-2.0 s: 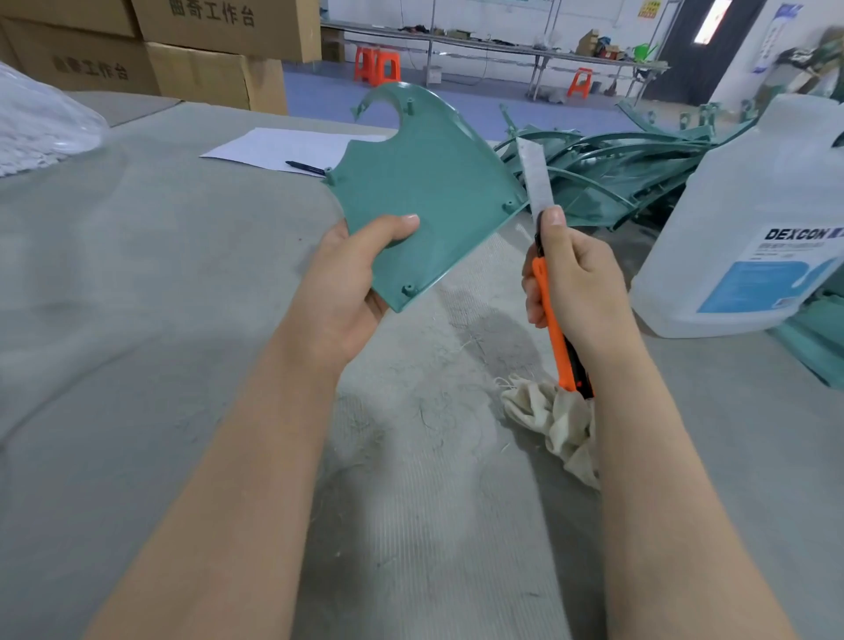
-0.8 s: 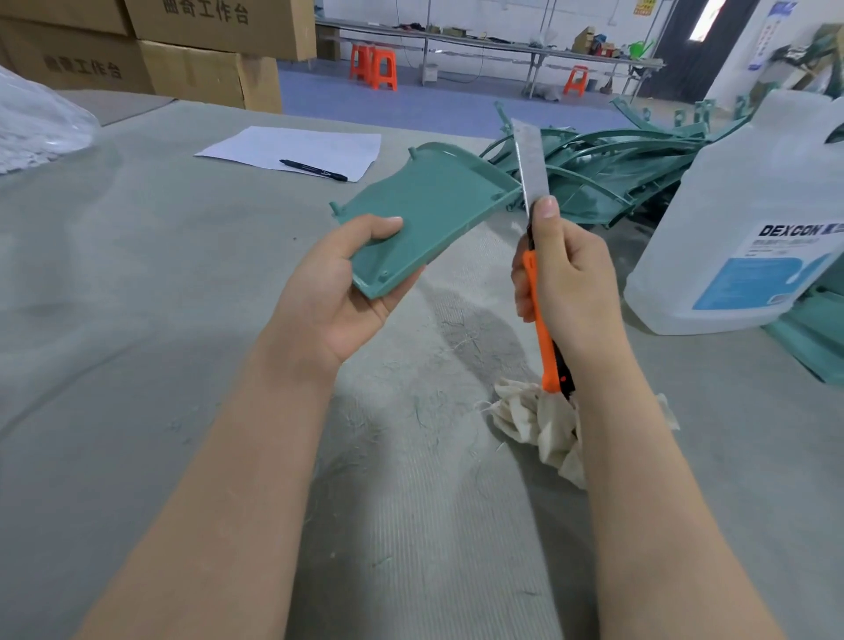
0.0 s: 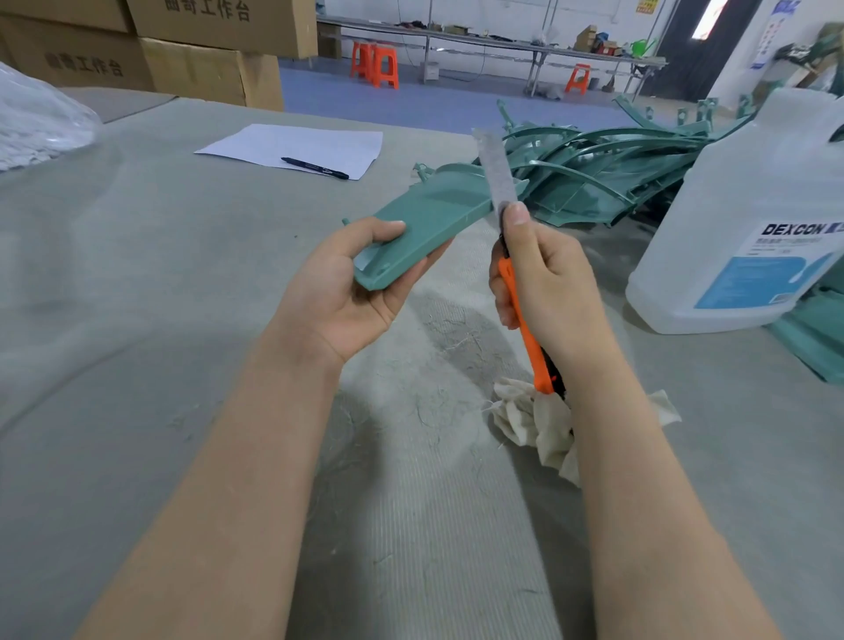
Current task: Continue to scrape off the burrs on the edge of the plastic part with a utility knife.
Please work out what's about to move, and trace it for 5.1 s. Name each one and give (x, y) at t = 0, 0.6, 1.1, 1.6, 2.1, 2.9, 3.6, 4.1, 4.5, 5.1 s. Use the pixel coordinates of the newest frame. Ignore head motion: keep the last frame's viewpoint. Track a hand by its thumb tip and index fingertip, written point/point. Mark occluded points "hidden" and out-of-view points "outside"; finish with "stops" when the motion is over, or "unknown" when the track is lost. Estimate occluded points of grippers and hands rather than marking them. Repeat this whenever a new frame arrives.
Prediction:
green plastic part: (433, 218) (429, 209) (418, 204) (422, 201) (412, 189) (414, 197) (408, 198) (408, 201) (400, 202) (379, 193)
orange utility knife: (516, 281) (520, 269) (479, 285) (497, 270) (422, 311) (519, 276) (494, 296) (522, 284) (498, 292) (466, 308)
left hand: (411, 230)/(434, 216) (405, 226)/(433, 214) (399, 225)/(430, 217) (401, 225)/(425, 208) (384, 221)/(408, 215) (388, 217)/(394, 201) (387, 219)/(393, 206) (381, 221)/(388, 206) (378, 220)/(382, 207) (365, 209)/(369, 200)
right hand: (514, 201)/(502, 274) (529, 196)/(509, 267) (464, 218)/(471, 286) (501, 203)/(492, 273) (400, 262)/(431, 317) (525, 201)/(504, 271) (478, 222)/(475, 297) (524, 207)/(508, 276) (480, 222)/(481, 288) (442, 243)/(458, 308)

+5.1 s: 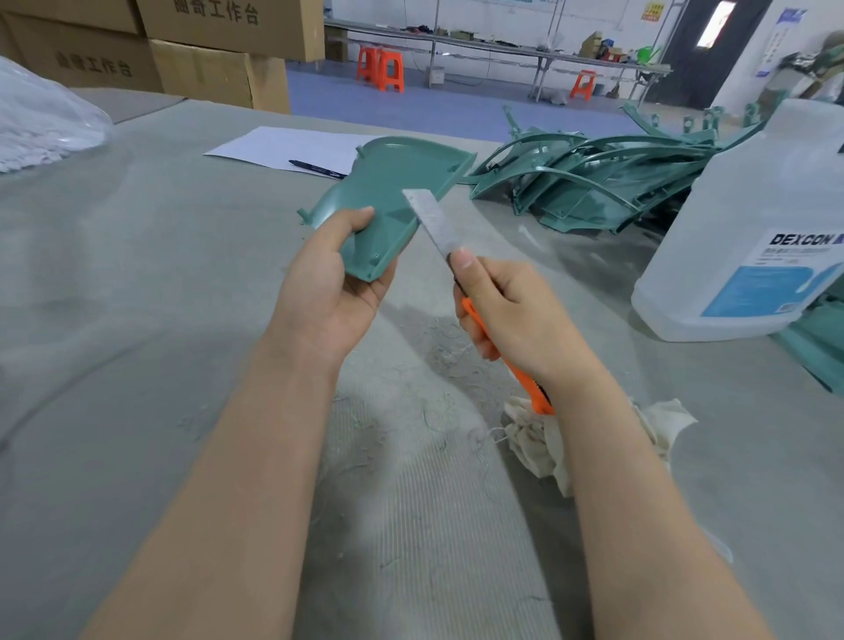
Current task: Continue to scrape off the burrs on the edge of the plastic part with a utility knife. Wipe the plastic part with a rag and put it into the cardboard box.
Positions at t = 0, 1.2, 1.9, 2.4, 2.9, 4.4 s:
green plastic part: (389, 198) (365, 186) (357, 176) (446, 186) (443, 193) (476, 249)
orange utility knife: (476, 314) (518, 347) stops
off-white rag: (543, 446) (543, 446) (426, 192) (502, 227) (578, 277) (545, 280)
left hand: (375, 213)/(379, 204) (361, 206)/(355, 190) (391, 210)/(398, 196) (463, 241)/(477, 232) (443, 234)/(445, 221) (461, 283)/(481, 253)
right hand: (451, 248)/(466, 312) (502, 353)/(529, 346) (491, 137)/(481, 124) (536, 206)/(527, 191) (597, 275)/(581, 263) (577, 225)/(542, 261)

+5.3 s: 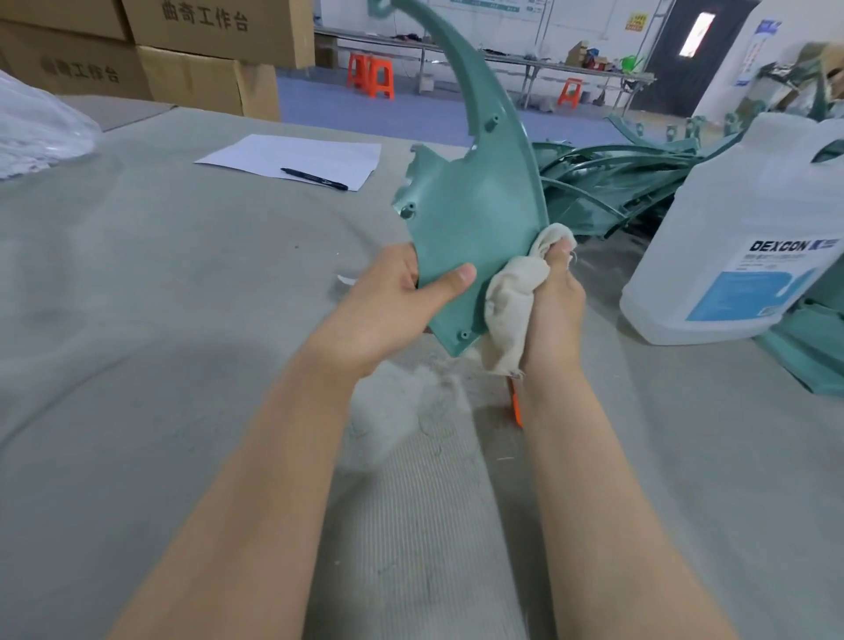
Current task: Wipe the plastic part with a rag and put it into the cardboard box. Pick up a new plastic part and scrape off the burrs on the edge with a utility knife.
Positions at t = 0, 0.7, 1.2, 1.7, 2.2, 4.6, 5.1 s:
green plastic part: (477, 211) (429, 220) (431, 177) (408, 168) (482, 187) hidden hidden
off-white rag: (517, 297) (555, 274) (481, 262) (481, 235) (524, 255) hidden (448, 301)
left hand: (468, 268)/(489, 266) (431, 251)/(442, 244) (450, 237)/(462, 241) (428, 230)/(444, 232) (484, 249)/(496, 264) unknown
right hand: (557, 239)/(511, 253) (587, 248)/(551, 246) (491, 239)/(459, 281) (445, 237)/(436, 248) (540, 225)/(497, 244) outside outside

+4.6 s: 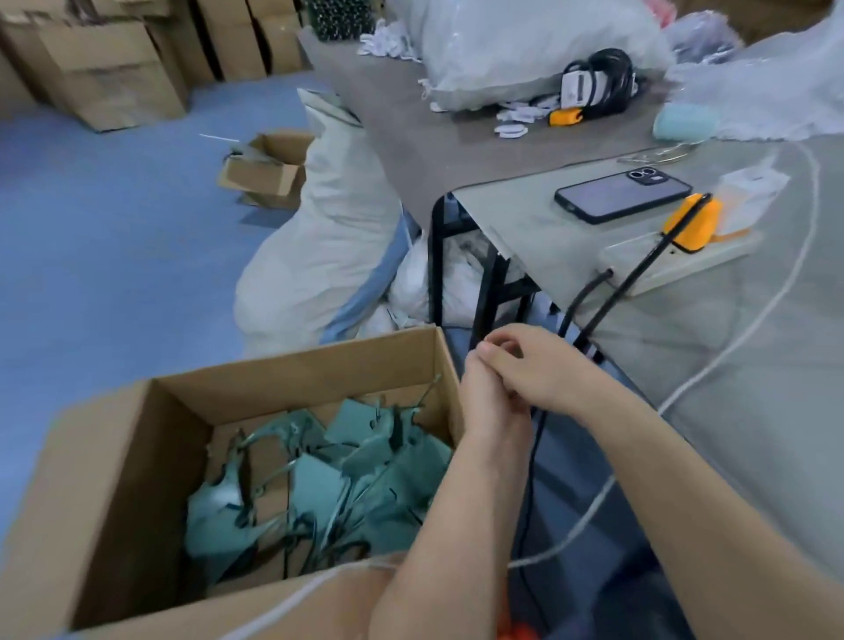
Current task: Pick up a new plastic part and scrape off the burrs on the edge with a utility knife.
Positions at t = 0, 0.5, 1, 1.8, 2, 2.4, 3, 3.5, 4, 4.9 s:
right hand: (473, 337)/(473, 337) outside unknown

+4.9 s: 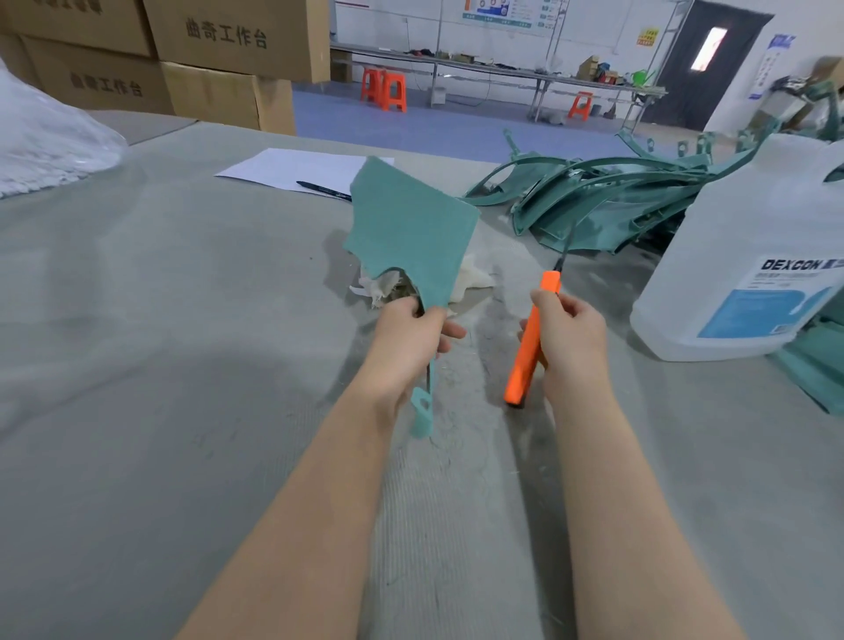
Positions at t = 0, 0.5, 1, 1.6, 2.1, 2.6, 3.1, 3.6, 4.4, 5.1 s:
orange utility knife: (535, 327) (545, 332) (488, 335) (496, 345) (498, 349) (494, 348) (488, 351) (488, 349) (508, 336) (479, 339)
green plastic part: (411, 235) (513, 243) (418, 286) (400, 282) stops
left hand: (435, 309)/(450, 311) (492, 313)/(494, 339) (446, 291)/(470, 291) (415, 289)/(418, 280) (415, 286)/(425, 274) (418, 286)/(432, 271) (412, 285)/(418, 272) (414, 285)/(419, 274) (409, 285)/(414, 278) (413, 291)/(425, 276)
right hand: (533, 293)/(527, 303) (526, 285)/(535, 294) (454, 293)/(458, 297) (485, 285)/(471, 301) (485, 279)/(467, 303) (480, 279)/(463, 309) (468, 281)/(453, 314) (473, 277)/(457, 311) (503, 262)/(482, 299) (460, 279)/(456, 320)

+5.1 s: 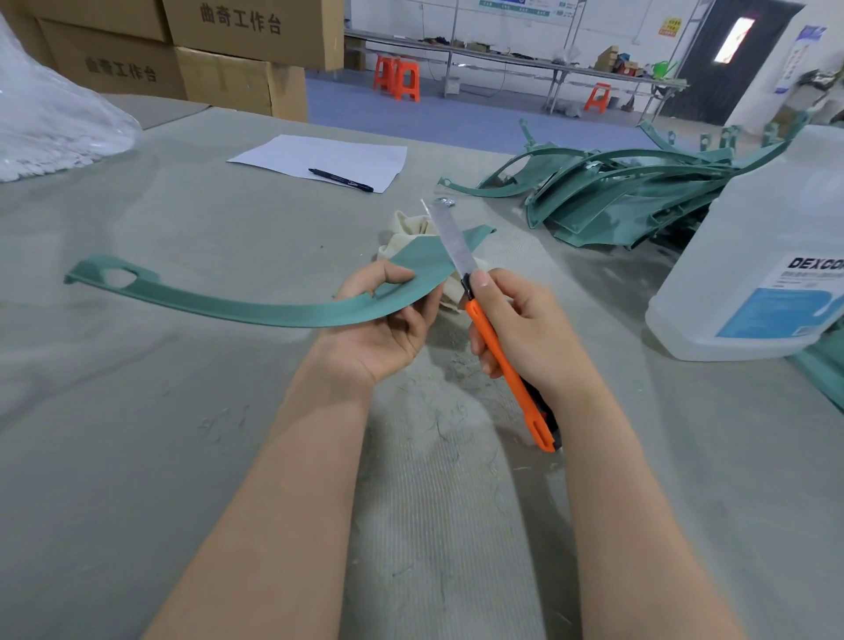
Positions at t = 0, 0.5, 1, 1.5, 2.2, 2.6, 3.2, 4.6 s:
orange utility knife: (491, 333) (508, 331) (476, 337) (464, 344) (482, 338) (459, 342) (474, 339) (425, 353)
green plastic part: (415, 273) (409, 266) (400, 270) (397, 269) (394, 260) (390, 267) (393, 266) (377, 271)
left hand: (424, 281)/(437, 267) (417, 273)/(428, 262) (410, 274)/(417, 264) (402, 272)/(405, 269) (402, 266)/(406, 259) (401, 264)/(394, 259) (404, 268)/(395, 261) (380, 260)/(400, 249)
right hand: (473, 271)/(468, 312) (496, 260)/(479, 299) (456, 280)/(453, 322) (443, 285)/(444, 327) (466, 268)/(454, 304) (439, 280)/(434, 320) (458, 271)/(445, 307) (402, 300)/(406, 342)

